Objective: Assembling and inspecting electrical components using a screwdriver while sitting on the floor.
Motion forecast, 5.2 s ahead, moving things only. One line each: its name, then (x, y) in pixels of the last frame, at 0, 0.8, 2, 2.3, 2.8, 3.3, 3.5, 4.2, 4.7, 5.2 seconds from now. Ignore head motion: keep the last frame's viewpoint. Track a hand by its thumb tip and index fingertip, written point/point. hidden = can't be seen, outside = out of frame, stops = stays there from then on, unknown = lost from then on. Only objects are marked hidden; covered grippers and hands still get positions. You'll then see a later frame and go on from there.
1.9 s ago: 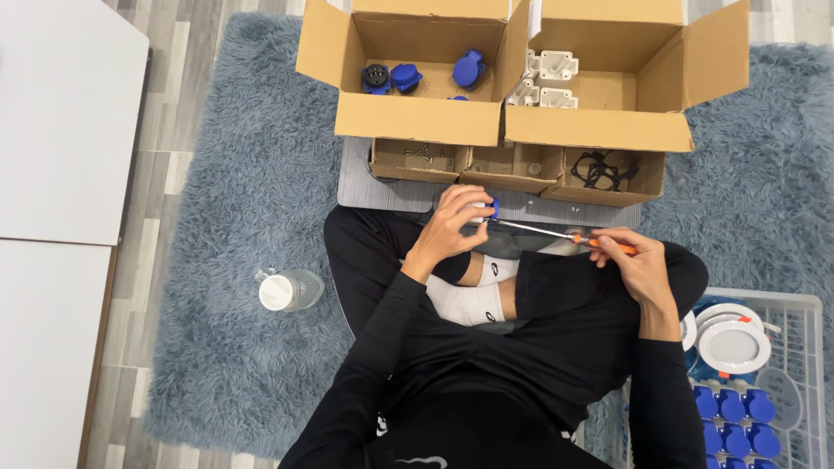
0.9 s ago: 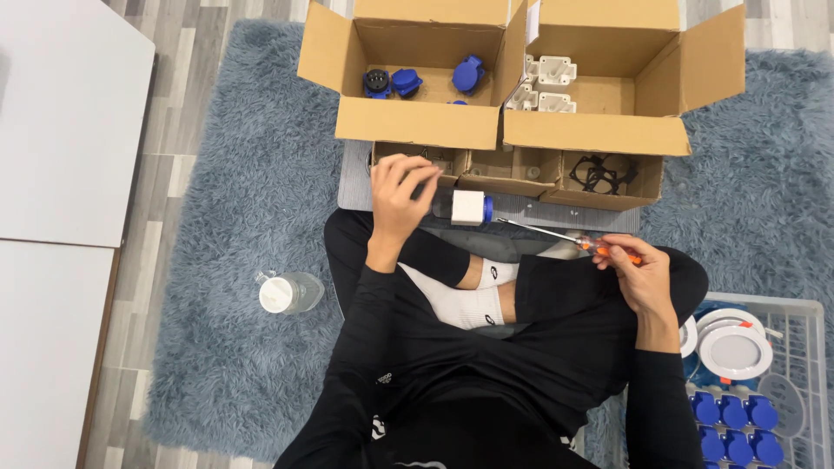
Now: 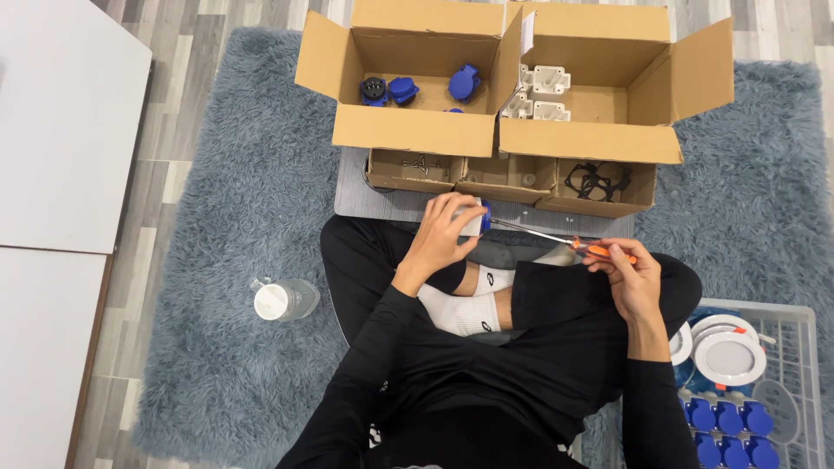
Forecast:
left hand: (474, 235)/(486, 209) (485, 233)/(482, 227) (481, 232)/(487, 225) (478, 234)/(485, 226) (477, 236)/(484, 228) (477, 236)/(484, 227) (477, 235)/(484, 227) (478, 236)/(488, 226) stops
right hand: (616, 247)/(606, 239) (607, 248)/(598, 242) (591, 245)/(585, 240) (582, 259)/(587, 244) (584, 254)/(586, 238) (582, 258)/(590, 242) (595, 244)/(585, 245) (585, 256)/(590, 237) (591, 257)/(595, 244) (598, 259)/(601, 249)

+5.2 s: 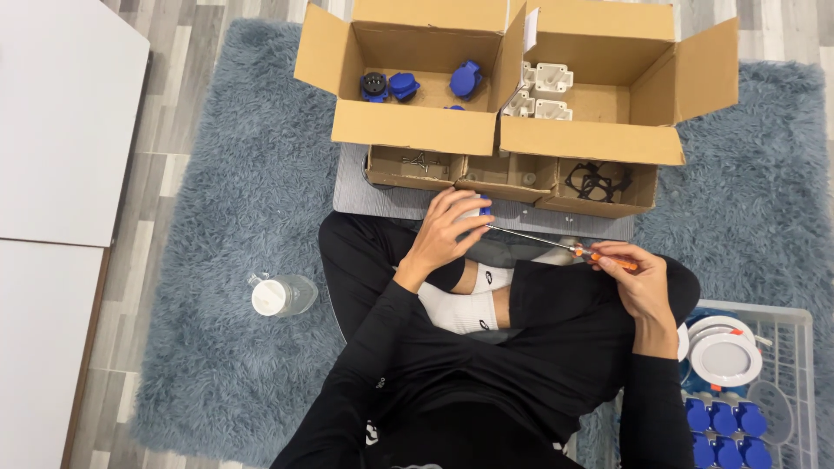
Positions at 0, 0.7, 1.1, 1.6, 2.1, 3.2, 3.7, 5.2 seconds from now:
orange-handled screwdriver: (575, 250) (517, 295) (510, 301) (511, 308) (476, 304) (421, 262) hidden (457, 331)
left hand: (487, 226)/(493, 218) (450, 191)/(445, 194) (510, 415)/(529, 405) (538, 446)/(554, 437) (569, 400)/(573, 393) (568, 358)/(567, 350) (560, 344)/(557, 340) (495, 251)/(502, 237)
right hand: (600, 259)/(603, 250) (539, 295)/(536, 285) (531, 300)/(526, 295) (528, 304)/(524, 295) (475, 280)/(467, 284) (404, 278)/(401, 267) (401, 295)/(392, 281) (457, 275)/(447, 273)

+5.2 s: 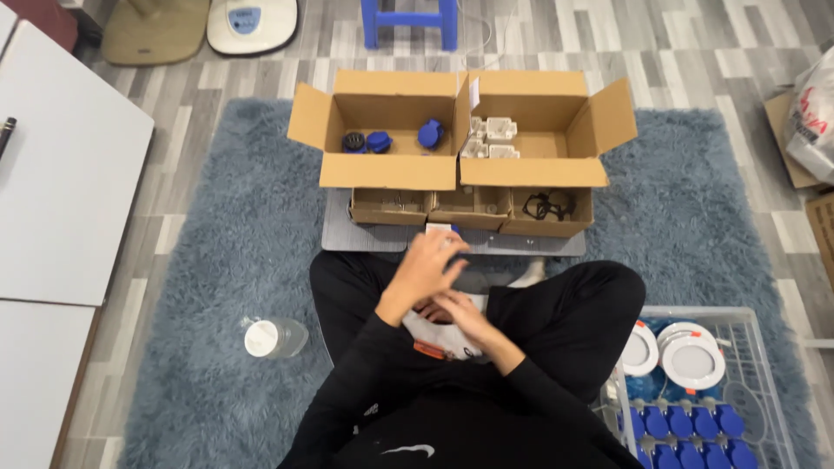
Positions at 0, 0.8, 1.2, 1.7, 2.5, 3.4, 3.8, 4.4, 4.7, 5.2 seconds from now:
orange-handled screwdriver: (440, 354) (440, 354) (440, 354) (429, 349) hidden (517, 284) (513, 281) (509, 281) (508, 282) (505, 289)
blue socket with black core: (455, 232) (449, 230) (443, 237) (441, 232) (410, 218) (414, 220) (418, 231) stops
white plastic socket housing: (438, 231) (439, 220) (446, 233) (448, 217) (439, 211) stops
left hand: (463, 263)/(467, 249) (453, 251)/(459, 223) (449, 255)/(452, 227) (458, 246)/(444, 223) (385, 205)/(407, 203) (404, 213)/(424, 209) (431, 223)/(432, 219) (431, 221)/(430, 227) stops
right hand: (433, 294)/(424, 294) (459, 281)/(453, 281) (464, 270)/(456, 270) (424, 334)/(418, 316) (484, 335)/(476, 318) (529, 290)/(519, 263) (520, 280)/(515, 262) (514, 276)/(511, 263) (516, 280)/(513, 268) (519, 286)/(507, 267)

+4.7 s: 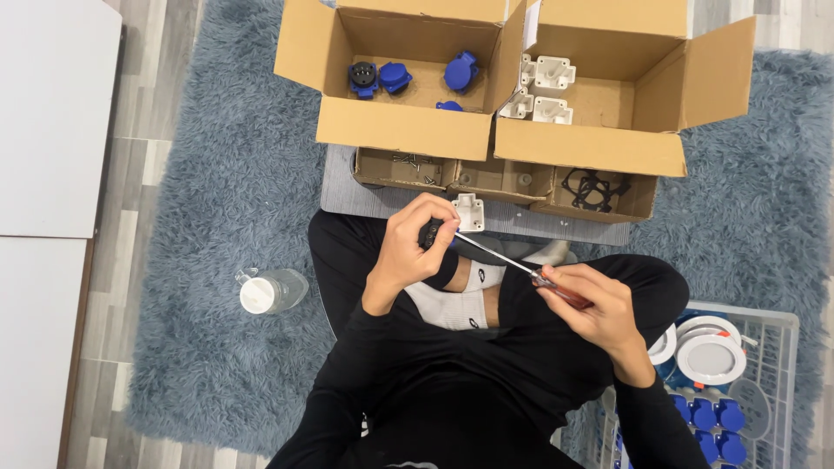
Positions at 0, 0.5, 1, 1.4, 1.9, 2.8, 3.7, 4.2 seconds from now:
orange-handled screwdriver: (532, 272) (527, 275) (513, 274) (504, 276) (504, 270) (502, 272) (493, 275) (490, 271)
blue socket with black core: (434, 233) (435, 232) (429, 227) (421, 227) (416, 224) (417, 221) stops
left hand: (457, 219)/(453, 228) (457, 216)/(453, 227) (450, 211)/(446, 222) (444, 205)/(440, 224) (440, 201)/(436, 222) (443, 200)/(435, 219) (441, 202)/(430, 223) (436, 196)/(428, 222)
right hand: (544, 290)/(544, 277) (545, 292)/(536, 269) (534, 291)/(522, 269) (523, 291)/(511, 277) (511, 285)/(511, 262) (512, 286)/(502, 271) (500, 292)/(497, 276) (498, 287)/(497, 266)

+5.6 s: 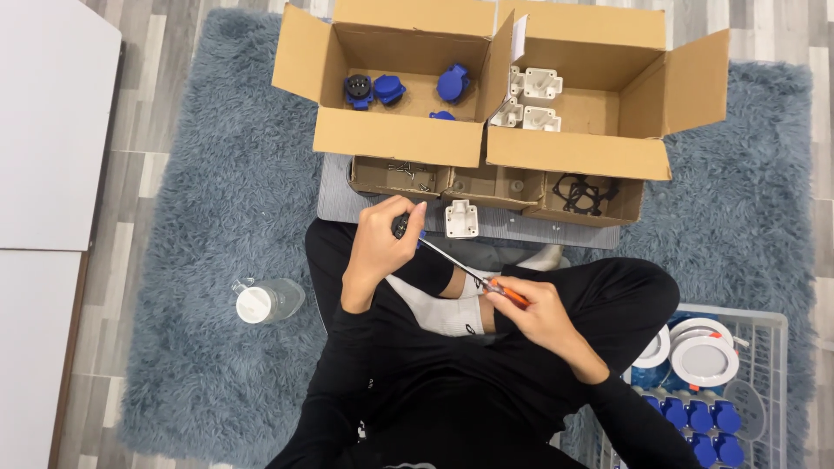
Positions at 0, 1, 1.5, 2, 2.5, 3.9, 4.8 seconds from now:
orange-handled screwdriver: (480, 280) (475, 289) (469, 289) (504, 338) stops
blue socket with black core: (404, 227) (403, 225) (396, 226) (409, 230) (474, 256) (471, 271) (481, 252)
left hand: (423, 203)/(418, 228) (424, 208)/(416, 227) (415, 208)/(410, 224) (439, 242)/(423, 210) (471, 240)/(491, 237) (463, 251)/(485, 251) (484, 275)/(478, 222)
right hand: (488, 296)/(487, 280) (490, 303)/(478, 298) (477, 307)/(469, 297) (514, 345)/(513, 336) (469, 280)/(486, 232) (458, 286)/(478, 247) (485, 266)/(490, 231)

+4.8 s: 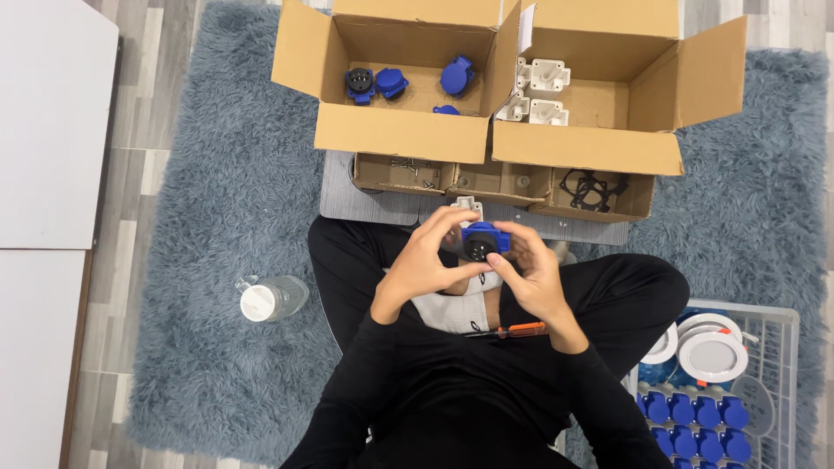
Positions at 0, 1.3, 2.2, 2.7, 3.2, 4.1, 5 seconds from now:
blue socket with black core: (483, 242) (485, 238) (487, 240) (490, 241) (488, 238) (421, 96) (421, 96)
white plastic socket housing: (467, 210) (467, 210) (467, 210) (467, 210) (467, 210) (467, 210) (476, 239)
left hand: (487, 266)/(480, 212) (482, 254)/(483, 221) (485, 258)/(483, 216) (484, 261)/(486, 230) (484, 254)/(492, 229) (421, 203)/(423, 197) (458, 239)/(467, 210)
right hand: (488, 256)/(493, 221) (498, 246)/(493, 223) (495, 252)/(498, 225) (499, 248)/(497, 222) (504, 242)/(499, 220) (458, 243)/(465, 216) (472, 269)/(485, 243)

